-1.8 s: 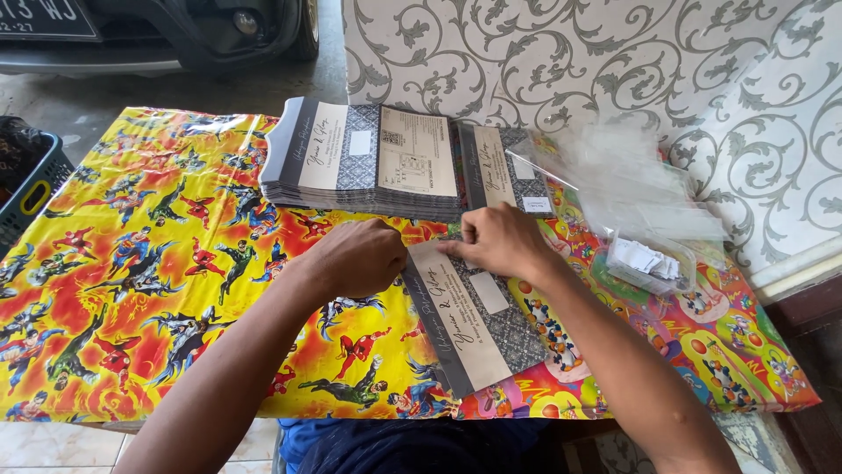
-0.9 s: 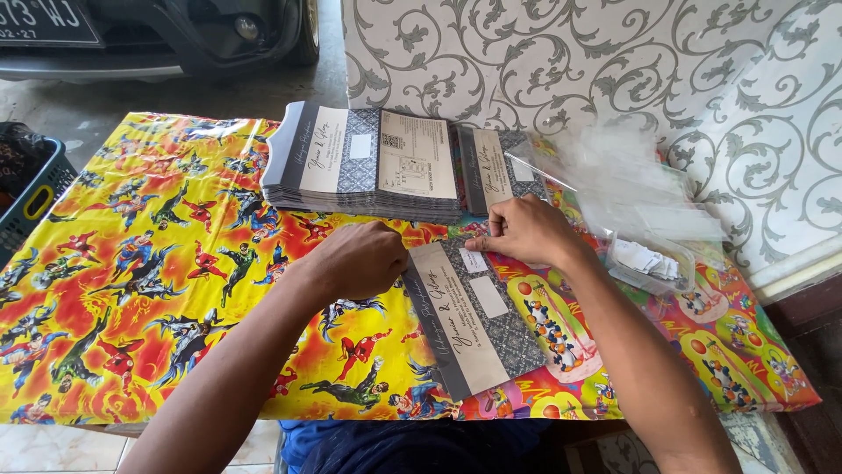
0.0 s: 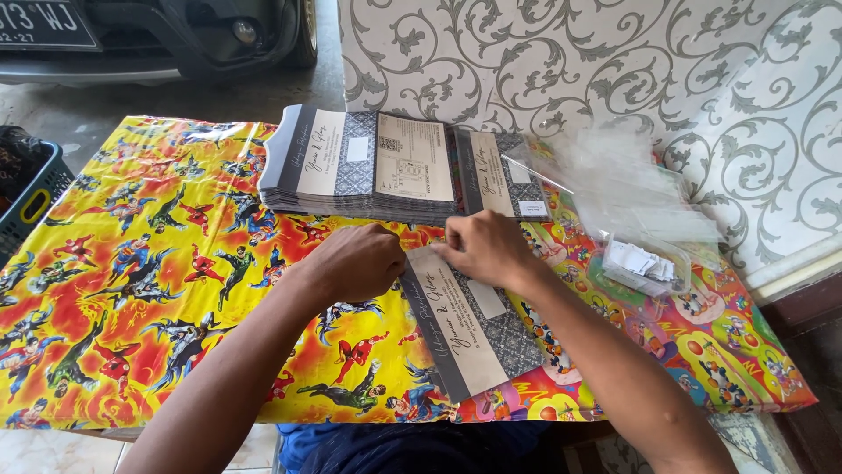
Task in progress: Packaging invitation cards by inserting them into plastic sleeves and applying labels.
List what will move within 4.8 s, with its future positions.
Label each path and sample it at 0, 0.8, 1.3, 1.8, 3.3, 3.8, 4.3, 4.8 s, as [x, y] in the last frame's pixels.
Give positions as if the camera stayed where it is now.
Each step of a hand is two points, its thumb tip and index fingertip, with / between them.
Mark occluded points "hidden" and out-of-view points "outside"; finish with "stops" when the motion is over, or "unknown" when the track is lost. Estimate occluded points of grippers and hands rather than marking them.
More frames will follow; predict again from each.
left hand: [401, 265]/[399, 273] [402, 265]/[398, 274] [401, 263]/[397, 275] [402, 263]/[395, 275] [404, 266]/[397, 275] [406, 260]/[397, 269] [428, 272]/[417, 253] [409, 269]/[408, 235]
right hand: [432, 243]/[458, 255] [460, 237]/[491, 244] [433, 243]/[457, 255] [408, 247]/[445, 261] [413, 253]/[444, 267] [480, 233]/[502, 249] [475, 221]/[495, 240] [449, 261]/[469, 237]

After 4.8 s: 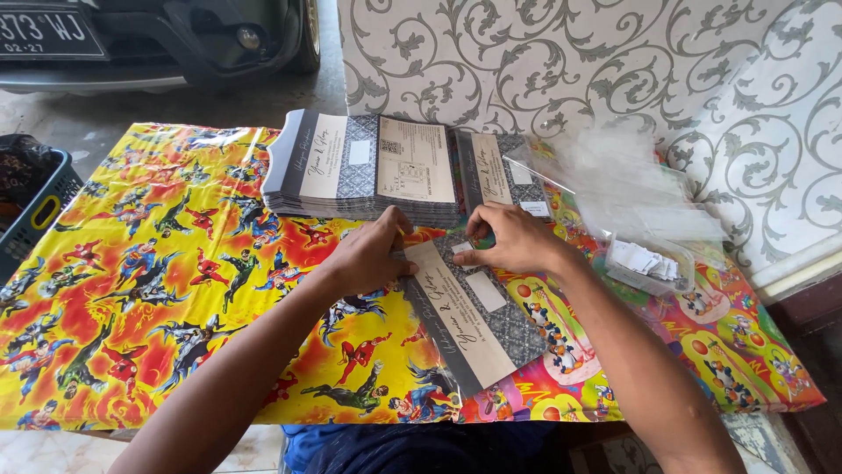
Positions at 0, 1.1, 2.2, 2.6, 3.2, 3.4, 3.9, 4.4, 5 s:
invitation card in clear plastic sleeve: [470, 311] [468, 190] [436, 200] [438, 213] [460, 163] [488, 154] [467, 180] [470, 170] [456, 186]
left hand: [411, 269]/[409, 236] [434, 229]/[433, 209] [396, 191]/[388, 176] [402, 190]/[392, 171] [422, 206]/[414, 201] [419, 219]/[419, 207] [411, 221]/[414, 202] [412, 222]/[415, 201] [399, 192]/[395, 176]
right hand: [450, 261]/[470, 237] [530, 154]/[520, 156] [494, 200]/[497, 177] [494, 208]/[488, 197] [507, 175]/[512, 180] [531, 154]/[529, 160] [495, 169]/[498, 182] [496, 181]/[499, 191] [501, 200]/[496, 188]

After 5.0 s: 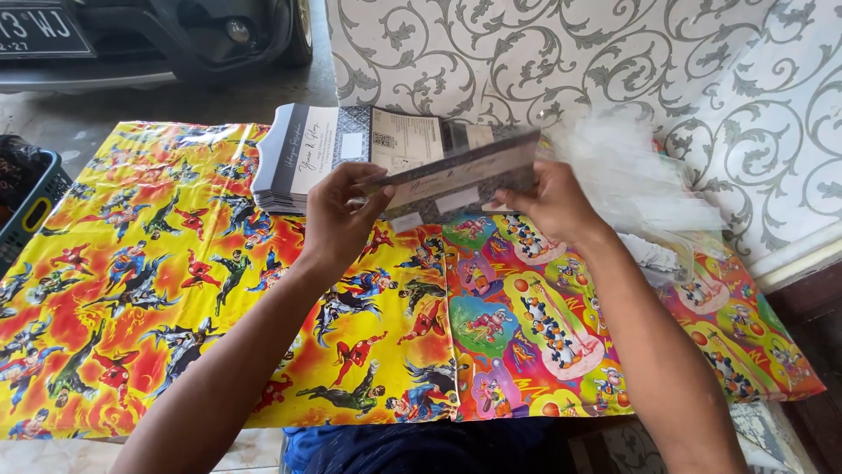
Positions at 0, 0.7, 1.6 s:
invitation card in clear plastic sleeve: [450, 182] [460, 159] [421, 147]
right hand: [497, 195]/[492, 183] [524, 157]/[528, 154] [473, 210]/[474, 172]

